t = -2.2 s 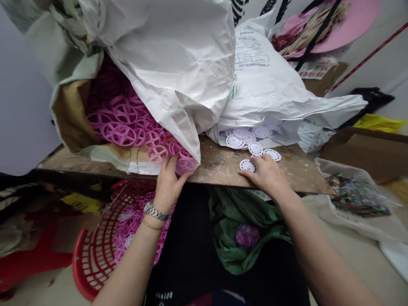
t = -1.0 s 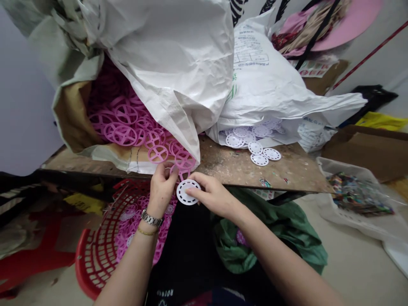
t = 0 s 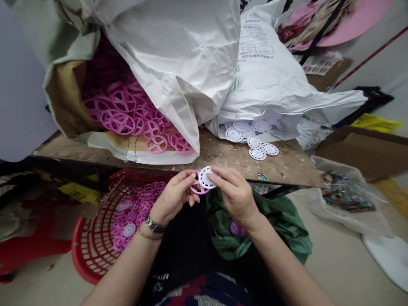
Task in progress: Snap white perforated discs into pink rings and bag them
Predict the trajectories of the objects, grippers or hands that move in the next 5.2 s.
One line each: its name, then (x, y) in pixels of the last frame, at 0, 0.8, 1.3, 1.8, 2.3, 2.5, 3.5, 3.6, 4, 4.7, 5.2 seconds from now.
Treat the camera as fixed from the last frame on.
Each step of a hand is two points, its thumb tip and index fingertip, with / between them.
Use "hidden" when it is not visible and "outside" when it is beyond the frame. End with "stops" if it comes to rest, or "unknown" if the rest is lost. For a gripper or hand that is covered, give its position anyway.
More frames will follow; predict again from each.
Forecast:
pink spoked ring: (199, 184) (222, 184) (226, 192) (225, 194) (234, 206) (242, 217) hidden hidden hidden hidden hidden
white perforated disc: (207, 177) (222, 187) (225, 199) (225, 198) (234, 208) (242, 219) hidden hidden hidden hidden hidden
pink spoked ring: hidden hidden hidden hidden (183, 146) (183, 146) (182, 160) (192, 170) (218, 174) (222, 168) (225, 172)
white perforated disc: (254, 143) (254, 143) (254, 143) (254, 143) (254, 143) (254, 143) (257, 141) (256, 141) (260, 135) (231, 166) (226, 176)
left hand: (199, 176)/(200, 175) (221, 188)/(224, 187) (227, 191)/(225, 200) (228, 200)/(229, 194) (228, 206)/(229, 193) (196, 172)/(195, 158) (191, 168)/(176, 153) (198, 177)/(186, 161) (221, 184)/(215, 166) (227, 177)/(222, 163) (225, 176)/(223, 171)
right hand: (220, 181)/(204, 175) (223, 188)/(221, 188) (227, 193)/(225, 197) (229, 194)/(227, 195) (235, 206)/(233, 205) (245, 215)/(243, 211) (253, 144)/(261, 143) (252, 143)/(261, 142) (257, 142)/(257, 142) (232, 172)/(229, 179) (228, 179)/(232, 192)

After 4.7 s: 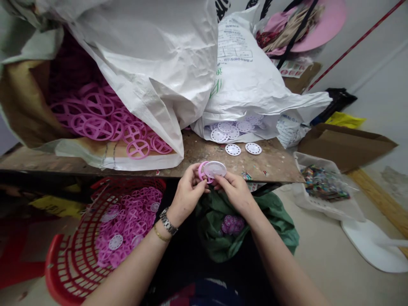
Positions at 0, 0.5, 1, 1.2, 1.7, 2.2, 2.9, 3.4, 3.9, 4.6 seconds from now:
pink spoked ring: (205, 172) (209, 175) (214, 184) (214, 186) (221, 198) hidden hidden hidden hidden hidden
white perforated disc: (215, 169) (210, 179) (214, 190) (214, 191) (220, 201) (224, 229) stops
pink spoked ring: hidden hidden hidden hidden hidden hidden hidden (180, 173) (202, 178) (206, 185)
white perforated disc: (233, 150) (233, 150) (233, 150) (233, 150) (233, 150) (233, 150) (231, 148) (218, 165) (208, 182) (205, 191)
left hand: (211, 181)/(206, 166) (209, 179)/(208, 174) (212, 185)/(215, 188) (214, 187)/(216, 190) (220, 204)/(219, 197) (169, 152)/(153, 138) (161, 150)/(159, 146) (176, 168)/(174, 164) (203, 187)/(209, 177) (204, 186)/(208, 189)
right hand: (216, 175)/(214, 182) (213, 182)/(217, 194) (218, 185)/(216, 187) (218, 185)/(217, 189) (221, 198)/(220, 198) (235, 186)/(232, 188) (226, 151)/(238, 145) (224, 163)/(223, 161) (213, 181)/(212, 174) (208, 188)/(207, 189)

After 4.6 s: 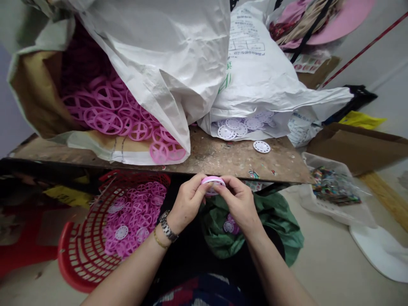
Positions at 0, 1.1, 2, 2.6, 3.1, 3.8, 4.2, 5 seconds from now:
pink spoked ring: (213, 181) (218, 191) (231, 226) hidden hidden hidden hidden hidden
white perforated disc: (213, 187) (218, 195) (230, 227) hidden hidden hidden hidden hidden
pink spoked ring: hidden (183, 203) (187, 203) (215, 198) (214, 187) (224, 193) (222, 193) (224, 200)
white perforated disc: (261, 147) (261, 147) (261, 147) (261, 145) (265, 150) (223, 193) (221, 198) (223, 203)
left hand: (211, 182)/(215, 186) (220, 197)/(219, 193) (187, 210)/(191, 195) (217, 208)/(213, 181) (219, 197)/(211, 169) (223, 202)/(223, 172) (220, 195)/(221, 195) (224, 205)/(226, 198)
right hand: (215, 184)/(214, 186) (221, 190)/(218, 191) (243, 210)/(242, 206) (255, 145)/(267, 145) (267, 149)/(265, 152) (225, 192)/(222, 185) (224, 195)/(222, 195) (225, 199)/(222, 200)

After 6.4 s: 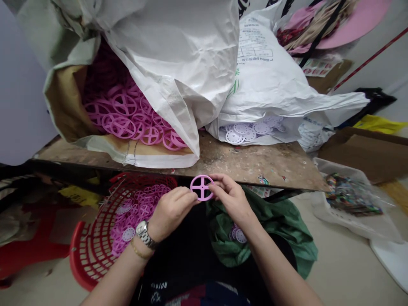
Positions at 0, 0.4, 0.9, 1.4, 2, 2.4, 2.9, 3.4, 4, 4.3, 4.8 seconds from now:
pink spoked ring: (202, 188) (207, 188) (208, 187) (211, 183) (217, 187) (225, 190) (227, 196) (241, 208) hidden hidden hidden
white perforated disc: (235, 137) (235, 137) (232, 135) (229, 163) (221, 190) (225, 196) (227, 200) (240, 210) hidden hidden hidden
left hand: (196, 198)/(198, 197) (207, 185)/(209, 185) (209, 183)/(208, 181) (215, 183)/(212, 177) (223, 193)/(222, 183) (225, 196)/(227, 194) (229, 204)/(230, 195) (200, 181)/(203, 169) (181, 149)/(180, 149) (175, 159)/(178, 160) (176, 168)/(179, 166)
right hand: (210, 184)/(209, 178) (220, 171)/(216, 172) (237, 131)/(240, 132) (241, 156)/(237, 159) (231, 186)/(231, 191) (229, 193)/(226, 194) (231, 198)/(228, 198) (242, 208)/(239, 207) (228, 206)/(222, 202) (206, 191)/(200, 185) (180, 159)/(180, 169)

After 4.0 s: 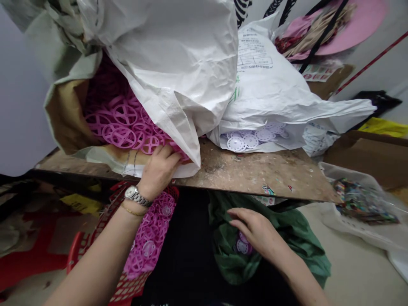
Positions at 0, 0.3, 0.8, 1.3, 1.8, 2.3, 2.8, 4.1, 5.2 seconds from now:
pink spoked ring: hidden hidden (185, 171) (185, 181) (209, 187) (206, 197) (214, 202) (221, 200) (228, 210)
white perforated disc: (236, 143) (236, 143) (236, 143) (236, 143) (236, 143) (236, 143) (235, 143) (223, 203) (229, 214)
left hand: (181, 159)/(181, 159) (175, 170)/(178, 170) (177, 179)/(180, 177) (179, 167)/(183, 165) (176, 178)/(177, 175) (204, 193)/(208, 196) (213, 197)/(215, 202) (225, 206)/(225, 201) (231, 222)/(233, 210)
right hand: (232, 219)/(225, 214) (208, 203)/(202, 197) (180, 170)/(180, 180) (186, 182)/(189, 192) (212, 191)/(210, 200) (214, 195)/(214, 206) (234, 144)/(242, 138) (229, 202)/(232, 195) (234, 218)/(231, 213)

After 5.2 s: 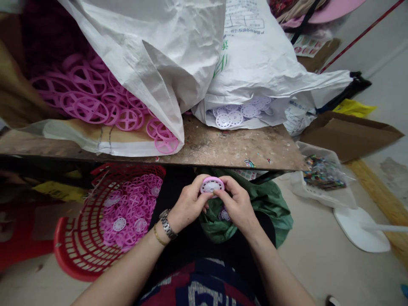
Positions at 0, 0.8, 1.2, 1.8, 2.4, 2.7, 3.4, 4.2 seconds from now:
pink spoked ring: (212, 184) (228, 208) hidden hidden hidden hidden hidden hidden
white perforated disc: (212, 188) (227, 211) hidden hidden hidden hidden hidden hidden
pink spoked ring: (166, 144) (166, 144) (165, 145) (174, 177) (190, 179) (191, 186) (196, 186) (192, 173)
white perforated disc: (224, 121) (224, 121) (224, 121) (224, 121) (224, 121) (224, 121) (220, 121) (215, 144)
left hand: (213, 193)/(215, 182) (158, 146)/(162, 137) (155, 135)/(159, 134) (163, 189)/(172, 185) (178, 176)/(188, 178) (188, 178)/(193, 180) (194, 179)/(192, 186) (191, 172)/(189, 172)
right hand: (216, 189)/(213, 185) (228, 200)/(224, 197) (192, 201)/(184, 198) (180, 177)/(175, 170) (196, 177)/(194, 174) (204, 184)/(191, 182) (219, 123)/(226, 119) (224, 138)/(225, 142)

